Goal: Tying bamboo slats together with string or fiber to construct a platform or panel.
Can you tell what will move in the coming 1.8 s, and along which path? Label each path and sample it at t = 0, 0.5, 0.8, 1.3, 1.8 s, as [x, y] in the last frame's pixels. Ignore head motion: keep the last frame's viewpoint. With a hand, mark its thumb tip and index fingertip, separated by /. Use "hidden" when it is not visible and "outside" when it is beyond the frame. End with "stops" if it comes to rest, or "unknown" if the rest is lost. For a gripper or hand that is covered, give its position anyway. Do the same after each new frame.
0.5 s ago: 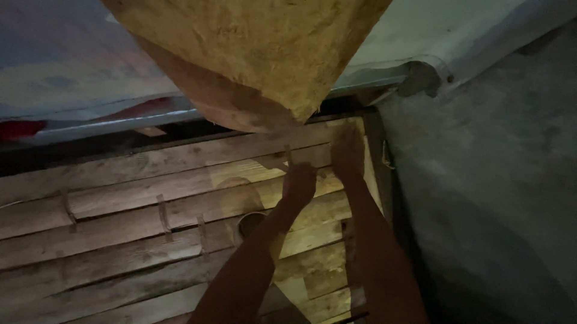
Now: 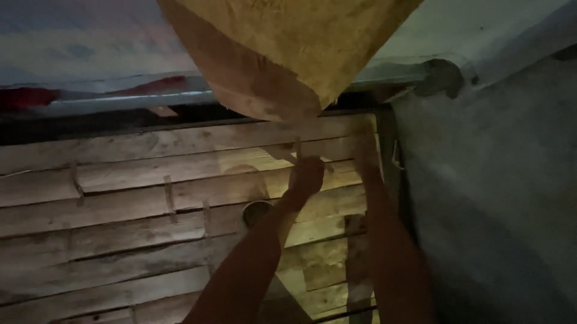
short thin bamboo stick: [301, 162] [301, 163] [300, 162] [273, 163] [235, 164]
long narrow bamboo slat: [382, 198] [372, 206] [369, 216] [373, 209] [373, 209]
left hand: [317, 170]/[319, 168] [314, 171]/[315, 168] [314, 173]/[312, 167] [312, 173]/[315, 165] [232, 166]/[238, 156]
right hand: [342, 141]/[362, 123] [365, 151]/[372, 127] [376, 152]/[370, 143] [359, 162]/[360, 158] [314, 180]/[318, 167]

